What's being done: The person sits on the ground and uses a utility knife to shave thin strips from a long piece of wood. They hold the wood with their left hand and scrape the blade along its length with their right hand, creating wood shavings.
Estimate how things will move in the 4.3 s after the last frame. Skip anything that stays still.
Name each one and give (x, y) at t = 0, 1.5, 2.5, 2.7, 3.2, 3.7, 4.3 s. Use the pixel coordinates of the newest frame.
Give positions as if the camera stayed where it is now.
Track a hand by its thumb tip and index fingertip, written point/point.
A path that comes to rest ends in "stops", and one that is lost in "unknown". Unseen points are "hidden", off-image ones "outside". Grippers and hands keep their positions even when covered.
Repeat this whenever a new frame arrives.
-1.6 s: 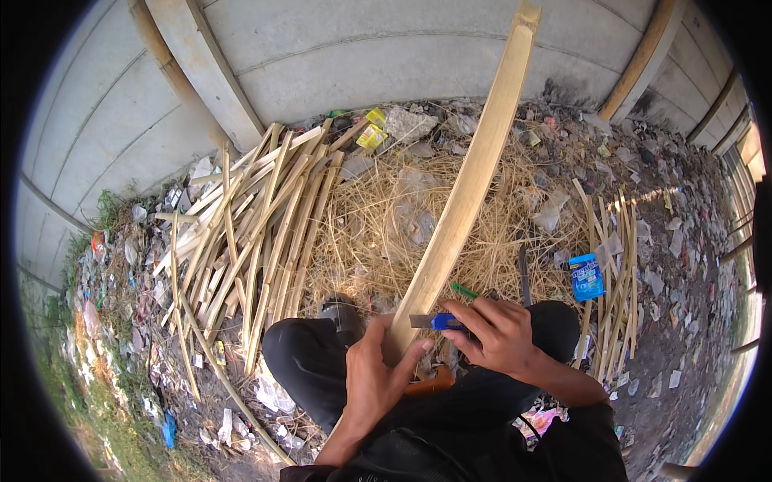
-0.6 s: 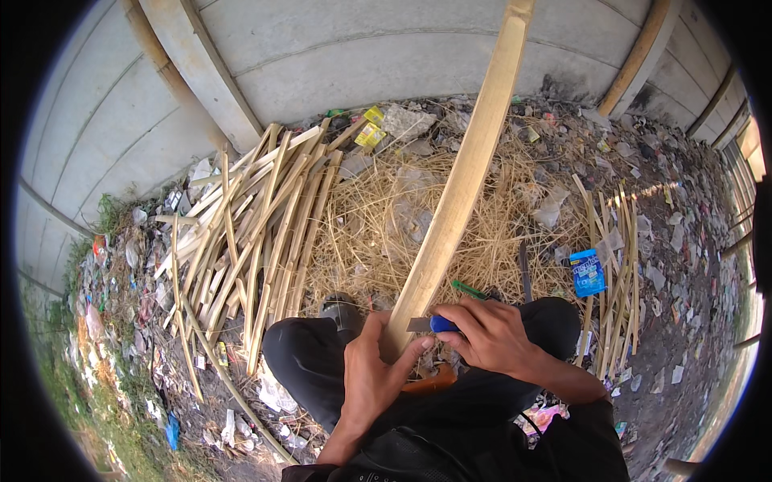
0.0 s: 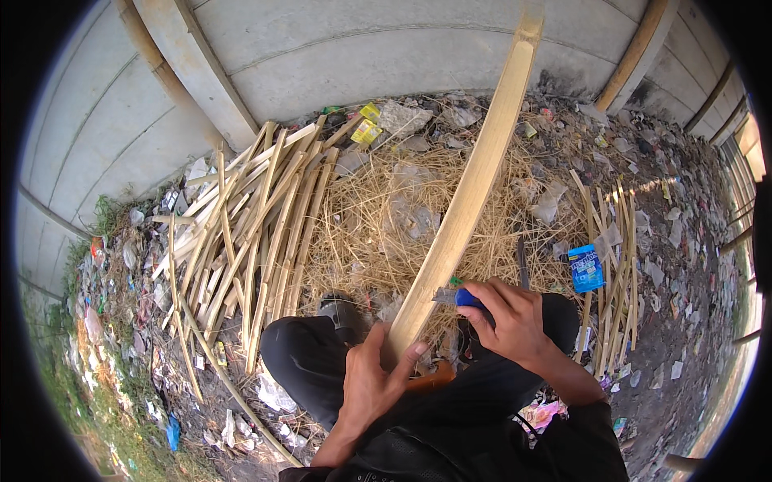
long split bamboo slat: (470, 195) (454, 225) (441, 175) (442, 179) (446, 195) (440, 185) (441, 178)
blue-handled utility knife: (464, 298) (515, 162) (426, 295) (427, 297) (471, 215) (429, 287) (430, 282)
left hand: (423, 344)/(398, 339) (397, 376)/(376, 372) (399, 338)/(396, 338) (400, 335)/(390, 342) (403, 344)/(390, 351) (403, 331)/(384, 335) (402, 325)/(387, 329)
right hand: (454, 315)/(462, 291) (506, 172)/(509, 164) (426, 311)/(434, 288) (423, 312)/(430, 289) (458, 238)/(466, 223) (427, 300)/(436, 282) (428, 295)/(436, 277)

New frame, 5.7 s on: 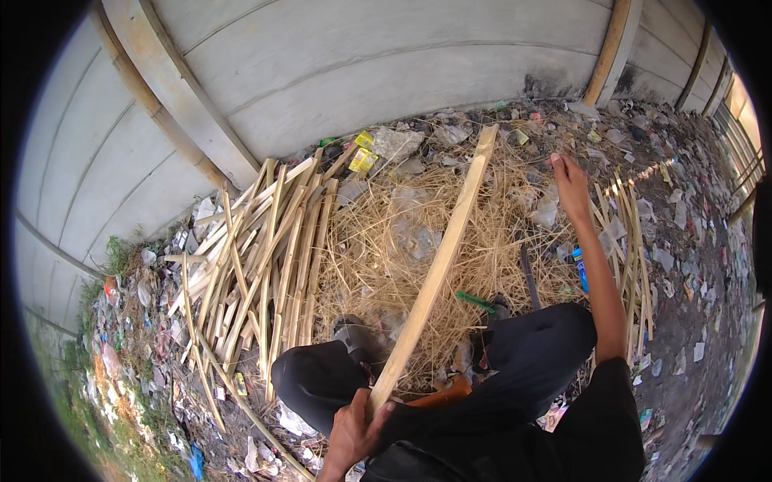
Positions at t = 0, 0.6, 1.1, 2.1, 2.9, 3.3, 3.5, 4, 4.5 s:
long split bamboo slat: (446, 259) (434, 226) (441, 219) (424, 195) (431, 211) (432, 221) (424, 203) (428, 201) (429, 218)
blue-handled utility knife: (556, 163) (473, 216) (480, 216) (423, 303) (461, 229) (475, 231) (436, 289) (424, 311) (451, 255)
left hand: (392, 405)/(371, 403) (410, 364)/(381, 364) (416, 353)/(397, 351) (407, 333)/(390, 328) (408, 352)/(392, 350) (405, 364)/(392, 361) (401, 352)/(398, 349) (406, 349)/(406, 337) (402, 363)/(399, 365)
right hand: (552, 155)/(549, 162) (446, 228)/(442, 225) (451, 230)/(450, 226) (422, 317)/(428, 294) (459, 240)/(466, 227) (468, 239)/(472, 229) (435, 301)/(439, 282) (425, 322)/(430, 303) (447, 269)/(454, 254)

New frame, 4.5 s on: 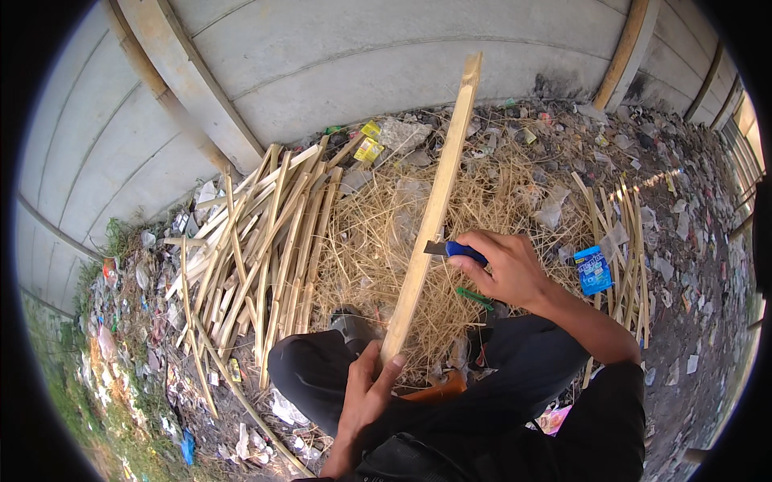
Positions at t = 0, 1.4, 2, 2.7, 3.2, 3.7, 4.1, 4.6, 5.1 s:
long split bamboo slat: (435, 211) (439, 235) (436, 241) (428, 226) (409, 205) (411, 203) (413, 205) (414, 205) (435, 230)
blue-handled utility knife: (456, 249) (502, 206) (495, 211) (471, 233) (420, 315) (419, 312) (420, 308) (424, 299) (472, 210)
left hand: (401, 356)/(397, 358) (398, 368)/(381, 367) (407, 375)/(395, 370) (422, 351)/(405, 346) (414, 339)/(390, 335) (413, 332)/(393, 335) (409, 334)/(391, 338) (408, 337)/(390, 343) (409, 357)/(390, 361)
right hand: (452, 263)/(459, 248) (475, 210)/(471, 207) (464, 223)/(466, 211) (461, 252)/(463, 238) (421, 327)/(424, 306) (420, 326)/(426, 304) (420, 322)/(428, 301) (426, 310)/(435, 291) (464, 227)/(470, 215)

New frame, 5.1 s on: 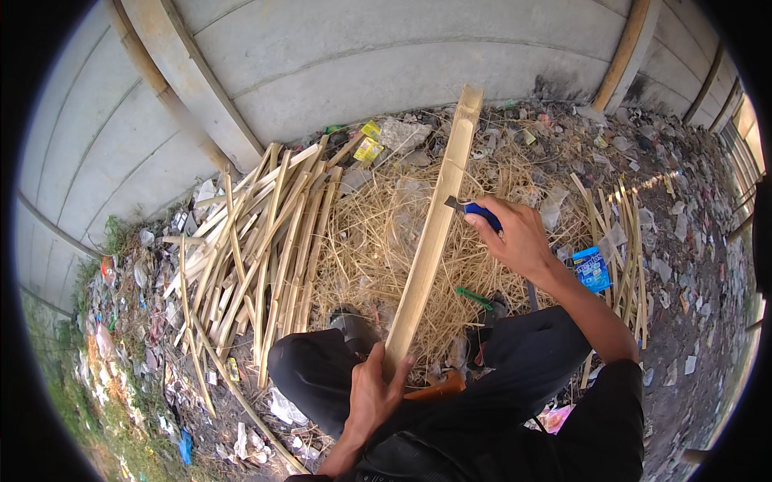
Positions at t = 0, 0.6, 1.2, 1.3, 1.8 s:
long split bamboo slat: (437, 229) (448, 255) (422, 219) (422, 216) (426, 197)
blue-handled utility knife: (474, 210) (537, 168) (464, 248) (449, 269) (428, 300)
left hand: (410, 355)/(391, 360) (406, 381)/(384, 384) (405, 347)/(389, 356) (406, 345)/(390, 354) (414, 334)/(394, 338)
right hand: (467, 226)/(472, 214) (526, 167)/(528, 169) (460, 262)/(463, 243) (448, 282)/(451, 260) (428, 312)/(429, 288)

